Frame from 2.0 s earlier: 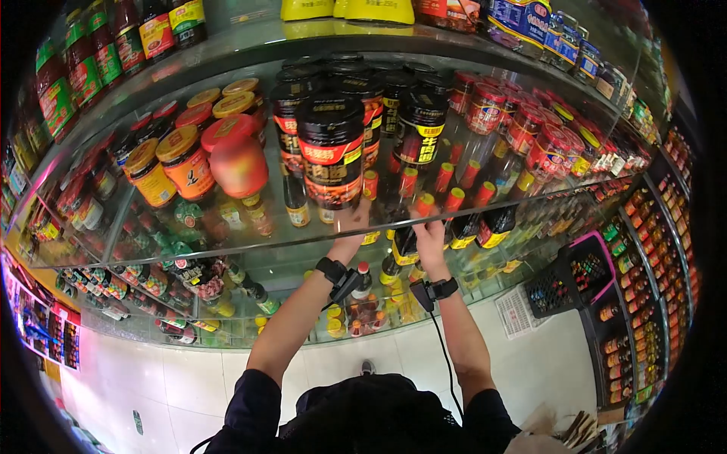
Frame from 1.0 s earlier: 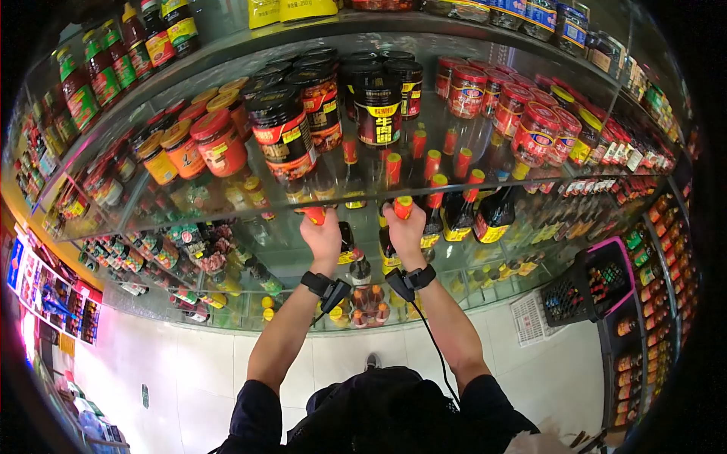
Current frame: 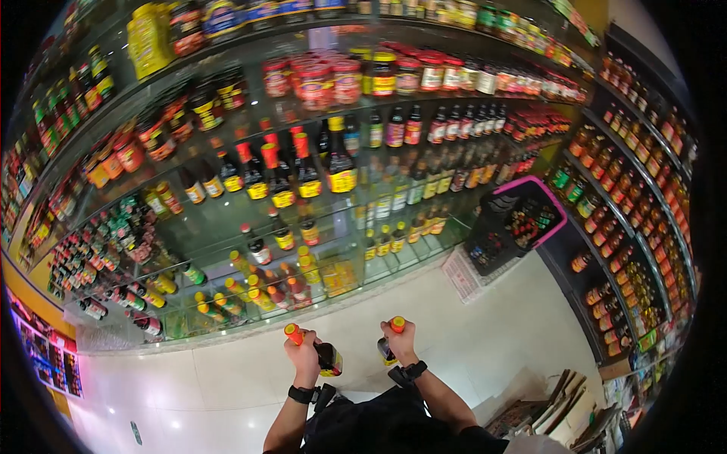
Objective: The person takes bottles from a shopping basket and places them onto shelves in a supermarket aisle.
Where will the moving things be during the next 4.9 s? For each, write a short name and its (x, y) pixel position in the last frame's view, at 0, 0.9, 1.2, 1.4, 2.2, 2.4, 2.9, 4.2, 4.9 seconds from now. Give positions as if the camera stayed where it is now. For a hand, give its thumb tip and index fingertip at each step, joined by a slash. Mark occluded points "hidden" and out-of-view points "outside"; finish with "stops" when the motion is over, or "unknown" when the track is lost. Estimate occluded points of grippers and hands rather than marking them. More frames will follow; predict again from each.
dark soy sauce bottle with yellow cap: (319, 351) (538, 272) (554, 235) (549, 223) (527, 195) (518, 197) (504, 201) hidden (503, 212)
dark soy sauce bottle with yellow cap: (390, 345) (569, 292) (586, 242) (586, 212) (535, 177) (524, 184) (516, 193) hidden hidden
left hand: (311, 332)/(309, 333) (554, 245)/(554, 249) (565, 207)/(566, 210) (560, 192)/(561, 197) (533, 174)/(533, 175) (525, 174)/(524, 178) (512, 180)/(510, 184) (510, 192)/(506, 192) (514, 191)/(507, 190)
right hand: (381, 321)/(386, 327) (571, 276)/(571, 280) (589, 229)/(592, 228) (590, 202)/(591, 199) (534, 173)/(534, 172) (523, 181)/(523, 180) (514, 193)/(514, 190) (518, 167)/(520, 170) (515, 182)/(519, 183)

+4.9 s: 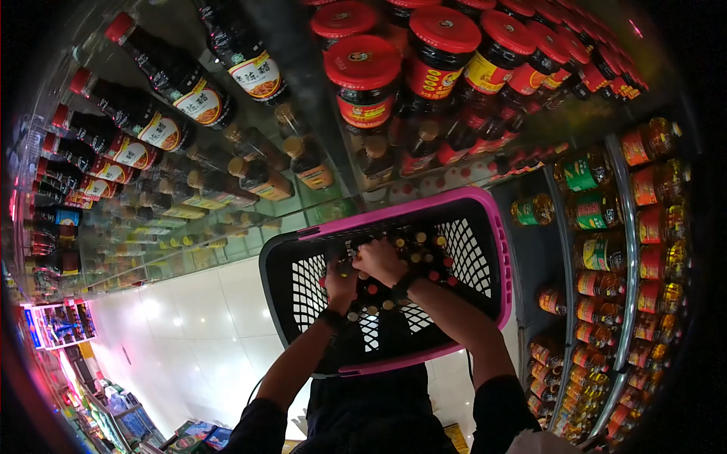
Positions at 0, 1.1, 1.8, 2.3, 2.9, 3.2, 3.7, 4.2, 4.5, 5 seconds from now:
left hand: (359, 260)/(346, 249) (321, 300)/(319, 294) (313, 305)/(310, 300) (314, 306)/(314, 306) (274, 390)/(276, 384) (259, 401)/(262, 394) (199, 404)/(202, 398) (180, 416)/(180, 412) (155, 406)/(155, 403) (117, 376)/(120, 372)
right hand: (357, 253)/(371, 256) (367, 242)/(370, 244) (374, 250)/(376, 251) (420, 298)/(420, 294) (387, 375)/(392, 366) (364, 390)/(372, 380) (264, 407)/(261, 401) (191, 395)/(189, 391) (153, 372)/(152, 368) (114, 343)/(116, 343)

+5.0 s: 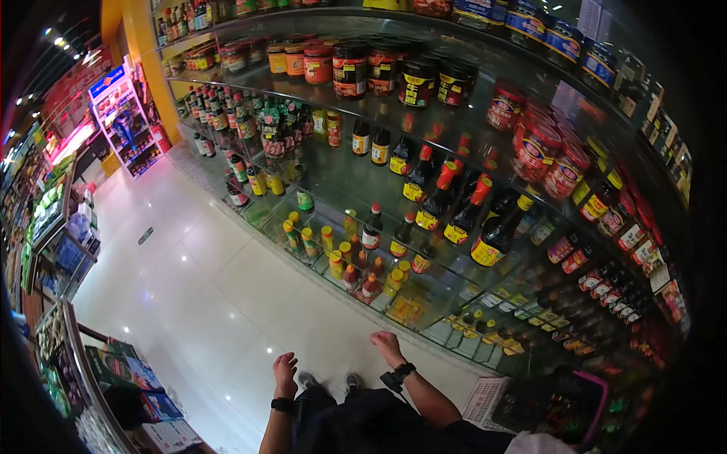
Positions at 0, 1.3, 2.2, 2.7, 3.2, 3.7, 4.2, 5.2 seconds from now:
dark soy sauce bottle with yellow cap: (419, 177) (419, 177) (416, 173) (407, 175) (359, 185) (310, 249) (340, 330) (520, 450)
dark soy sauce bottle with yellow cap: (435, 200) (438, 210) (435, 206) (434, 204) (419, 213) (371, 303) (374, 393) outside
left hand: (285, 353)/(289, 349) (276, 197)/(280, 200) (425, 140)/(412, 125) (416, 134)/(410, 138) (354, 137)/(349, 144) (304, 205)/(302, 208) (359, 314)/(352, 317) (564, 442)/(558, 445)
right hand: (372, 332)/(367, 332) (421, 161)/(430, 161) (426, 154)/(433, 155) (428, 153)/(435, 157) (404, 157)/(411, 165) (369, 257)/(367, 266) (398, 381)/(398, 387) outside

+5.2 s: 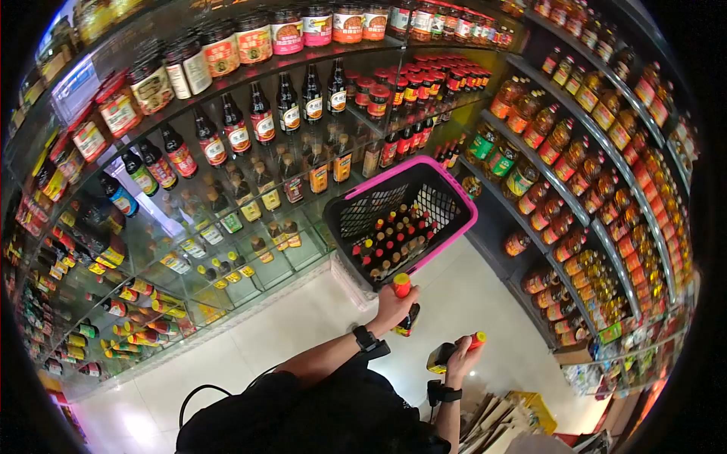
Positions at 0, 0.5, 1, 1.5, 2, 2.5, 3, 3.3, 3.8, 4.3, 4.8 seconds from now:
dark soy sauce bottle with yellow cap: (404, 310) (412, 235) (388, 199) (364, 203) (357, 203) (352, 214) (351, 217) (348, 229) (346, 231) (361, 235) (361, 235)
dark soy sauce bottle with yellow cap: (449, 353) (466, 246) (412, 190) (381, 201) (371, 209) (366, 217) (366, 222) (364, 225) (374, 227) stops
left hand: (417, 285)/(410, 295) (423, 210)/(417, 218) (383, 182)/(380, 186) (364, 192)/(359, 197) (359, 196)/(355, 198) (353, 206)/(349, 207) (356, 212)/(352, 212) (355, 226)/(349, 223) (351, 227)/(344, 227) (386, 217)/(385, 219) (391, 222)/(394, 223)
right hand: (468, 337)/(471, 335) (474, 220)/(476, 222) (414, 173)/(417, 171) (382, 185)/(384, 182) (372, 195)/(373, 191) (367, 204)/(368, 201) (367, 211)/(367, 209) (365, 212)/(365, 211) (374, 204)/(375, 204) (423, 198)/(422, 199) (452, 204)/(452, 201)

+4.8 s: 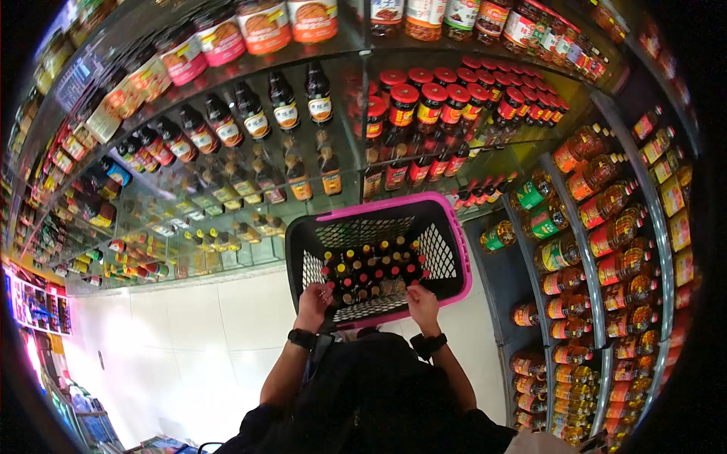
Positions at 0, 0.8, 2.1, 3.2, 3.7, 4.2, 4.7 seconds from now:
dark vinegar bottle with red cap: hidden hidden (407, 257) (388, 267) (371, 278) (371, 274) (357, 295)
left hand: (316, 287)/(318, 289) (313, 309)/(314, 308) (355, 307)/(351, 301) (360, 274)/(369, 273) (357, 285)/(368, 281) (352, 289)/(372, 285) (347, 302)/(362, 301)
right hand: (404, 294)/(407, 289) (423, 287)/(427, 281) (400, 255)/(402, 259) (408, 217)/(415, 222) (381, 227)/(379, 238) (375, 226)/(370, 238) (361, 245)/(356, 258)

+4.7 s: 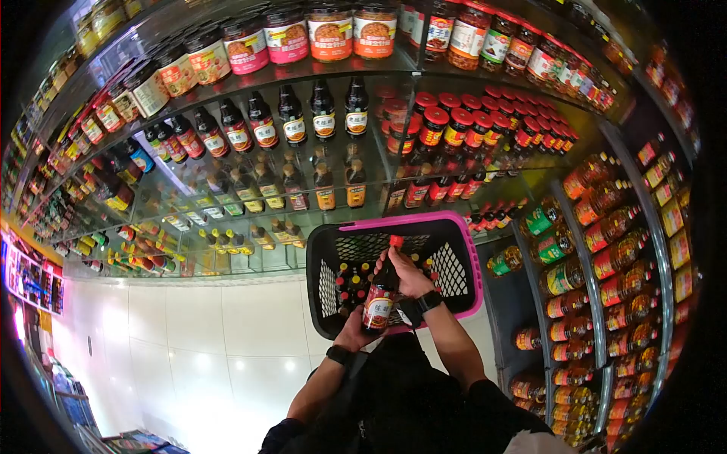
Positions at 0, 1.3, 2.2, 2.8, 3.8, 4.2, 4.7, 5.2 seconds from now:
dark vinegar bottle with red cap: (382, 294) (230, 348) (158, 190) (178, 153) (192, 146) stops
left hand: (369, 302)/(383, 302) (242, 356)/(253, 351) (152, 218)/(164, 215) (180, 171)/(188, 169) (180, 162)/(195, 159) (171, 163)/(191, 157) (166, 177)/(181, 170) (181, 282)/(182, 284)
right hand: (391, 244)/(386, 256) (207, 324)/(209, 326) (146, 154)/(152, 157) (164, 134)/(168, 134) (205, 132)/(206, 135) (212, 144)/(212, 152) (229, 147)/(222, 152) (249, 250)/(240, 257)

